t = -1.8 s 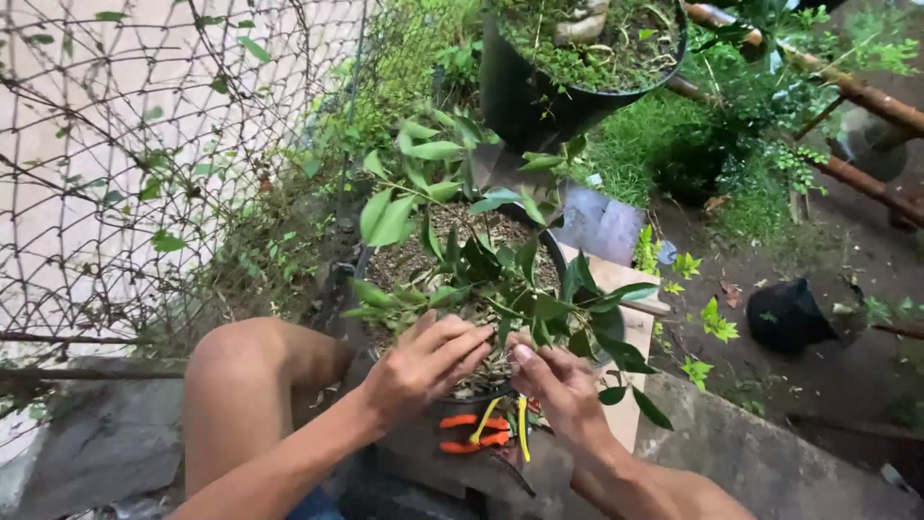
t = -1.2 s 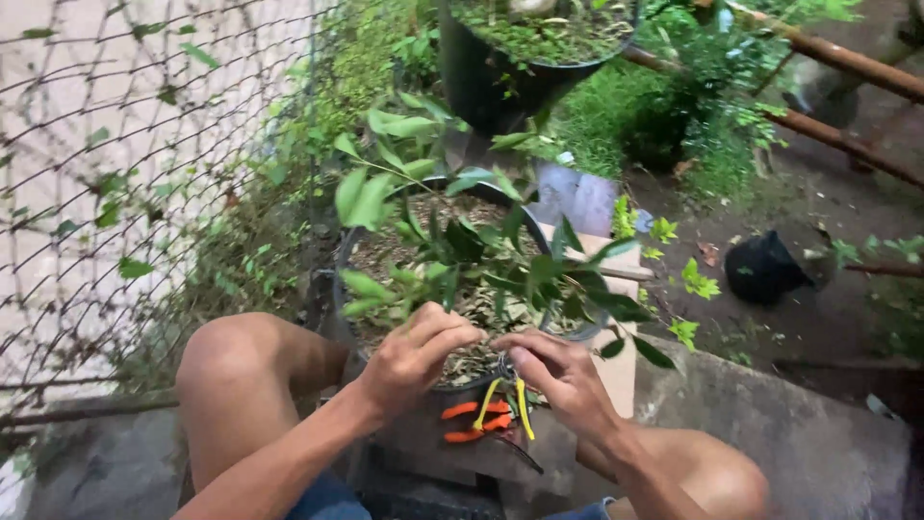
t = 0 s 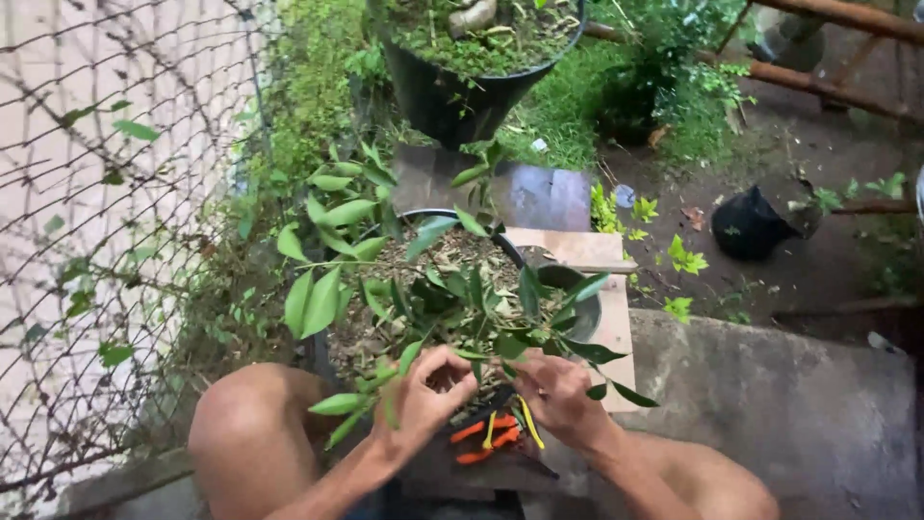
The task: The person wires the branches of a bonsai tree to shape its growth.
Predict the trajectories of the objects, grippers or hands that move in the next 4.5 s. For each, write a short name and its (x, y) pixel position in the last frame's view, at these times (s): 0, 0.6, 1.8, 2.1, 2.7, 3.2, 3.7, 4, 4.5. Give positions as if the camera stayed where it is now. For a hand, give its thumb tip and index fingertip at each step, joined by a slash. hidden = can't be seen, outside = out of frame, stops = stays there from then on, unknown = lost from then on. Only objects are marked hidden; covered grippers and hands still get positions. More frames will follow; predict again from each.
thin piece of bonsai wire: (484, 364) (476, 348) (486, 361) (484, 369) (484, 376) (482, 380) (488, 389) (485, 384) (481, 369)
left hand: (469, 382)/(462, 374) (464, 360)/(468, 351) (462, 364)/(472, 367) (471, 377)/(471, 372) (473, 380)/(472, 377) (477, 389)/(472, 388) (477, 399)/(480, 388) (473, 393)/(478, 385) (466, 380)/(477, 368)
right hand: (515, 378)/(513, 363) (502, 363)/(489, 348) (513, 369)/(500, 371) (517, 375)/(498, 369) (507, 383)/(489, 377) (503, 391)/(487, 383) (504, 385)/(487, 393) (502, 391)/(487, 405) (508, 376)/(491, 391)

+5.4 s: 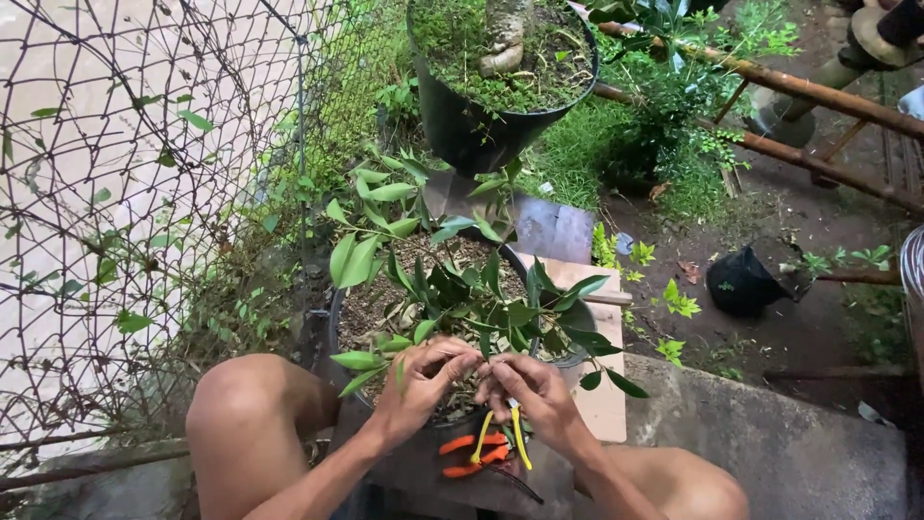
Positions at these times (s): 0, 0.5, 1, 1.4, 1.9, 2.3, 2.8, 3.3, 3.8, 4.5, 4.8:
thin piece of bonsai wire: (476, 360) (472, 361) (477, 359) (480, 362) (479, 360) (470, 362) (459, 350) (464, 361) (459, 360) (459, 359) (454, 349)
left hand: (471, 362)/(479, 356) (473, 372)/(472, 370) (471, 370)/(468, 372) (473, 373)/(468, 378) (472, 373)/(464, 383) (466, 372)/(463, 376) (457, 362)/(461, 351) (469, 368)/(481, 356) (467, 361)/(479, 358) (466, 360)/(472, 365) (454, 348)/(462, 353)
right hand: (501, 371)/(479, 372) (495, 373)/(484, 368) (511, 365)/(512, 365) (516, 360)/(496, 365) (514, 361)/(492, 359) (504, 370)/(482, 382) (497, 370)/(476, 377) (489, 375)/(480, 393) (491, 372)/(476, 387) (499, 366)/(484, 382) (502, 365)/(485, 379)

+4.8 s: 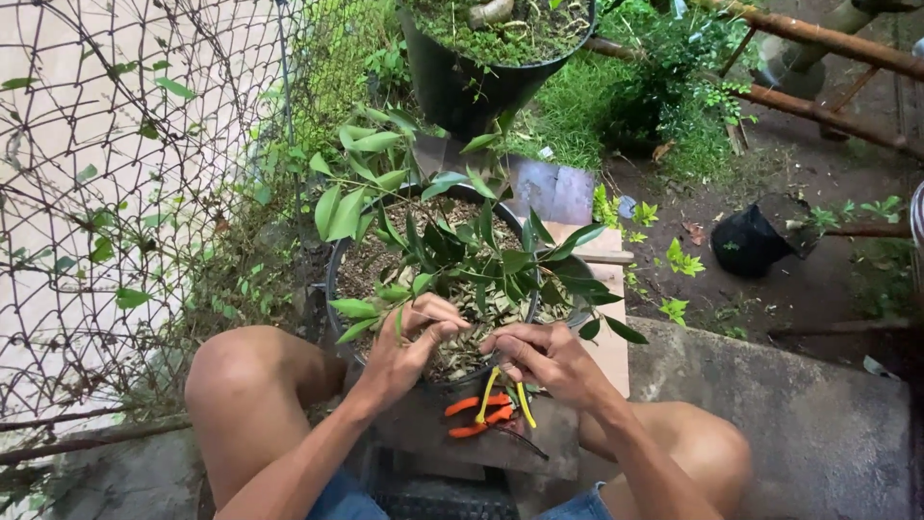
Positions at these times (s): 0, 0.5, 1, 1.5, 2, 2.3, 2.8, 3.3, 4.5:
thin piece of bonsai wire: (456, 324) (454, 315) (463, 318) (457, 304) (469, 319) (471, 320) (468, 328) (464, 328) (460, 340)
left hand: (456, 323)/(464, 327) (450, 309)/(460, 312) (465, 318)/(470, 320) (450, 306)/(452, 306) (463, 327)/(468, 321) (460, 327)/(467, 321) (466, 335)/(471, 328) (464, 339)/(470, 330) (473, 349)/(476, 337)
right hand: (504, 338)/(488, 353) (514, 335)/(496, 342) (506, 334)/(487, 331) (509, 327)/(485, 324) (517, 327)/(494, 317) (513, 330)/(491, 319) (508, 333)/(490, 323) (510, 339)/(493, 333) (497, 351)/(492, 349)

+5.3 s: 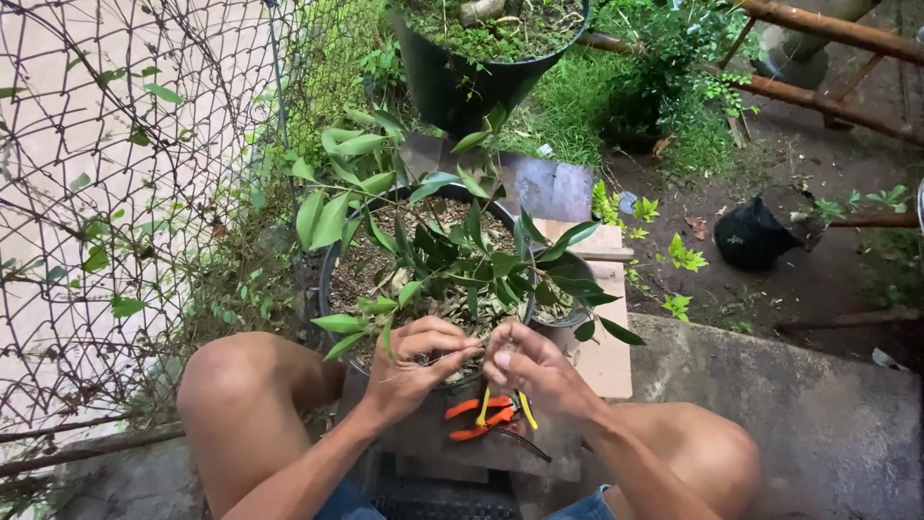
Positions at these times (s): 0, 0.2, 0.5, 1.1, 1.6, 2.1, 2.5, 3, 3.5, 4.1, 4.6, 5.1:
thin piece of bonsai wire: (462, 350) (457, 344) (458, 344) (461, 338) (462, 341) (459, 346) (456, 339) (438, 354) (454, 345) (454, 335) (433, 333) (438, 330)
left hand: (469, 359)/(473, 346) (464, 351)/(469, 340) (464, 349)/(466, 338) (465, 344)/(471, 337) (468, 352)/(475, 342) (470, 357)/(472, 349) (465, 350)/(465, 348) (463, 353)/(459, 348) (463, 352)/(465, 345) (459, 344)/(458, 347) (455, 339)/(455, 345) (464, 331)/(457, 334)
right hand: (499, 359)/(492, 349) (504, 344)/(491, 321) (502, 351)/(488, 324) (505, 354)/(481, 341) (508, 345)/(494, 337) (484, 374)/(475, 379) (503, 356)/(476, 331) (494, 360)/(471, 335) (507, 356)/(480, 332) (514, 344)/(489, 331) (553, 411)/(556, 383) outside/(542, 498)

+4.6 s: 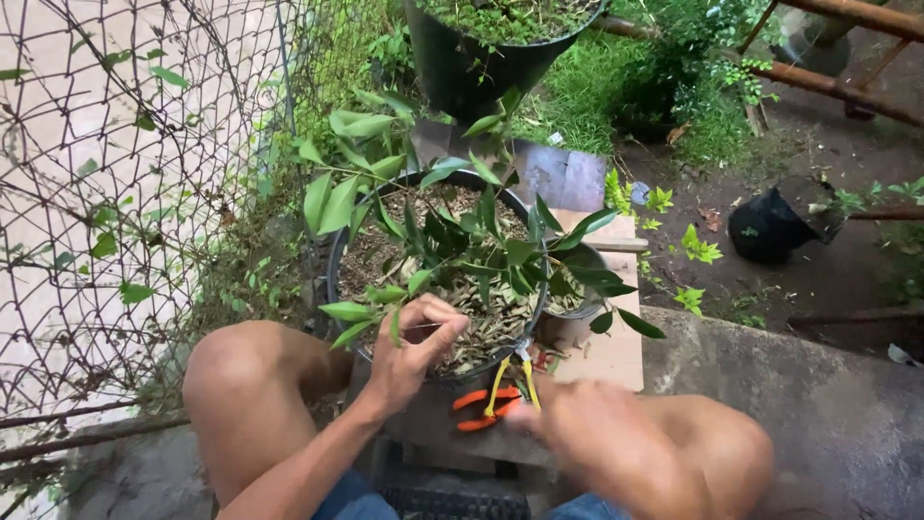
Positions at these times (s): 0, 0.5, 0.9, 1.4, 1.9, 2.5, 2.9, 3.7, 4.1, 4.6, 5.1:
thin piece of bonsai wire: (439, 322) (444, 319) (445, 319) (451, 330) (464, 324) (465, 313) (469, 318) (429, 331) (424, 351) (418, 351) (440, 350)
left hand: (461, 328)/(461, 334) (470, 320)/(464, 323) (467, 326)/(461, 332) (470, 335)/(465, 342) (467, 329)/(477, 330) (451, 321)/(458, 318) (456, 330)/(462, 321) (459, 336)/(457, 330) (474, 353)/(480, 341) (473, 351)/(475, 340) (477, 347)/(485, 347)
right hand: (560, 401)/(563, 373) outside/(549, 488) (540, 438)/(554, 400) (512, 331)/(489, 332) (526, 330)/(509, 321) (549, 318)/(525, 315) (544, 315)/(523, 298) (511, 341)/(506, 329) (497, 357)/(487, 349) (504, 353)/(497, 344) (504, 356)/(496, 341)

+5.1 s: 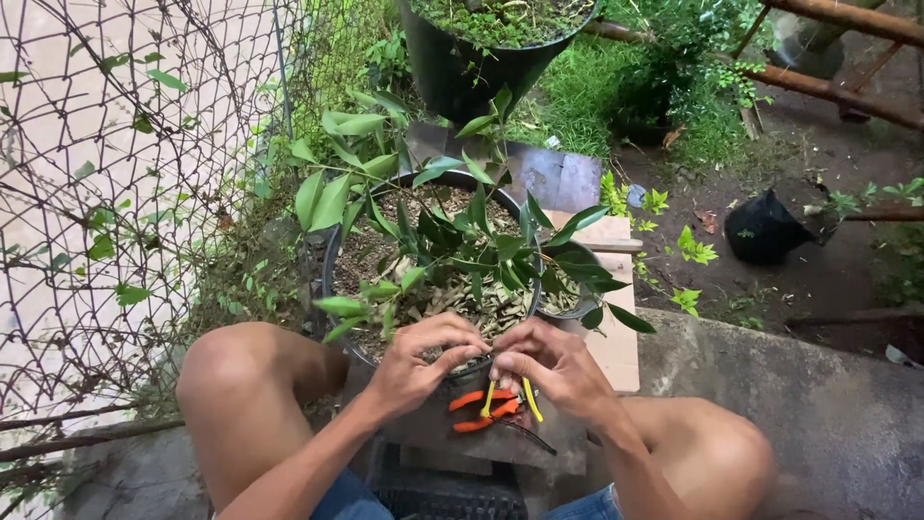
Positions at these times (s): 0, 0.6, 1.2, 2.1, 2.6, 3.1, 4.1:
thin piece of bonsai wire: (439, 352) (438, 367) (436, 347) (442, 347) (445, 341) (443, 343) (455, 337)
right hand: (503, 358)/(495, 343) (511, 361)/(507, 351) (497, 353)/(490, 342) (491, 350)/(479, 328) (499, 344)/(484, 332) (506, 338)/(485, 330) (501, 339)/(497, 332)

